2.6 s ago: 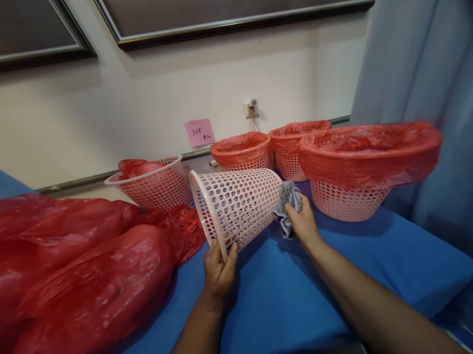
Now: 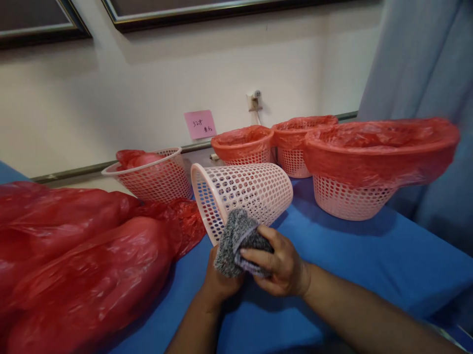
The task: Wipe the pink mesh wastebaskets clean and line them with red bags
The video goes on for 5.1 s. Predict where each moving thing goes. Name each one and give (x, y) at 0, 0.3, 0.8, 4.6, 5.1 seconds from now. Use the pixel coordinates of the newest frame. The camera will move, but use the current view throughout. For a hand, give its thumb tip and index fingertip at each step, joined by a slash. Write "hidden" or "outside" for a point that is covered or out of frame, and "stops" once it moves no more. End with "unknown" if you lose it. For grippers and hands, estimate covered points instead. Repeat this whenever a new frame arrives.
gray cleaning cloth: (239, 244) (293, 200) (272, 200) (286, 199) (299, 195)
left hand: (248, 257)/(248, 255) (241, 258)/(254, 238) (239, 257)/(256, 236) (238, 256)/(251, 238) (238, 255)/(253, 234)
right hand: (255, 272)/(241, 254) (291, 199)/(295, 186) (278, 217)/(277, 198) (285, 205)/(289, 187) (294, 197)/(298, 184)

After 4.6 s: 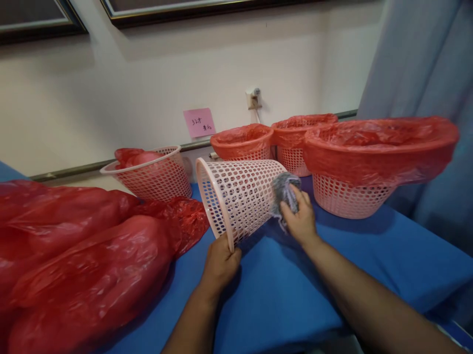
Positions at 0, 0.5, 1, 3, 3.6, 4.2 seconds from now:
pink mesh wastebasket: (241, 195) (246, 192) (248, 188) hidden (240, 195) (249, 191)
gray cleaning cloth: (285, 197) (298, 194) (245, 225) (280, 197) (278, 196) (261, 207)
left hand: (237, 253)/(250, 236) (237, 252)/(252, 232) (247, 241)/(244, 228) unknown
right hand: (284, 203)/(288, 185) (293, 195)/(298, 182) (254, 253)/(241, 232) (279, 208)/(283, 188) (277, 212)/(278, 192) (268, 226)/(264, 204)

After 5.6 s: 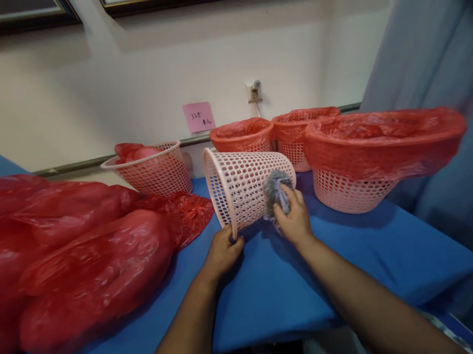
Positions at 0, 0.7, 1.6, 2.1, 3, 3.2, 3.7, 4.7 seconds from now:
gray cleaning cloth: (277, 194) (268, 198) (292, 190) (247, 219) (290, 191) (275, 194) (294, 191) (267, 200)
left hand: (241, 240)/(252, 226) (237, 230)/(243, 221) (245, 237)/(254, 224) (237, 230)/(235, 217) (239, 242)/(252, 225) unknown
right hand: (277, 204)/(279, 184) (272, 213)/(271, 191) (291, 191)/(296, 177) (258, 238)/(248, 216) (289, 193)/(294, 178) (275, 209)/(277, 187) (292, 191)/(297, 177) (270, 217)/(270, 193)

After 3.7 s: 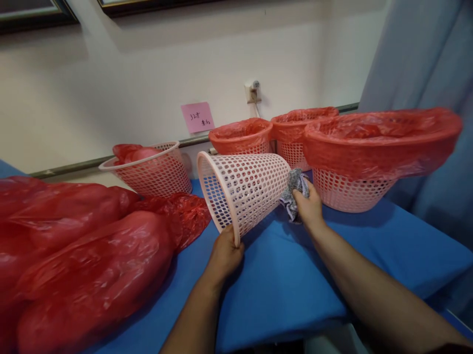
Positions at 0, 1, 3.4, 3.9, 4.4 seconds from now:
gray cleaning cloth: (294, 192) (268, 201) (282, 191) (249, 222) (268, 199)
right hand: (292, 191)/(297, 178) (270, 218)/(271, 194) (283, 204)/(284, 185) (256, 245)/(245, 224) (271, 219)/(268, 196)

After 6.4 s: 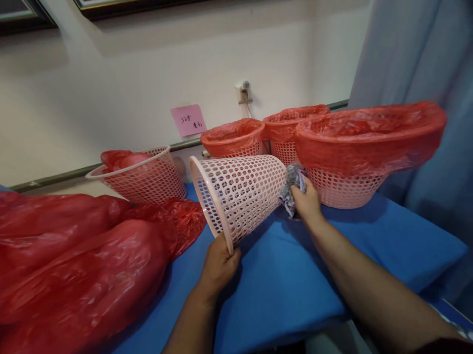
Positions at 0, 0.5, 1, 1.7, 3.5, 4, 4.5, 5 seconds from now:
gray cleaning cloth: (292, 188) (243, 226) (265, 197) (285, 194) (249, 213) (252, 210) (270, 198) (283, 188)
right hand: (290, 188)/(290, 178) (254, 245)/(241, 224) (269, 216)/(267, 193) (283, 196)/(285, 181) (260, 228)/(255, 205) (259, 231)/(256, 205) unknown

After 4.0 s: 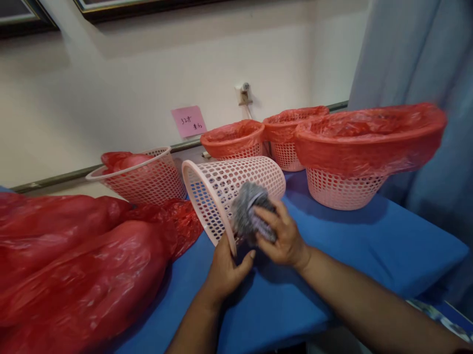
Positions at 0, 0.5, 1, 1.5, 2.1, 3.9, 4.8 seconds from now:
pink mesh wastebasket: (231, 196) (232, 199) (237, 196) (245, 190) hidden (238, 194) (227, 196)
gray cleaning cloth: (252, 211) (270, 199) (283, 189) (250, 219) (253, 214) (248, 193) (281, 188)
left hand: (252, 253)/(246, 230) (236, 252)/(236, 225) (237, 254)/(250, 234) (246, 252)/(261, 241) unknown

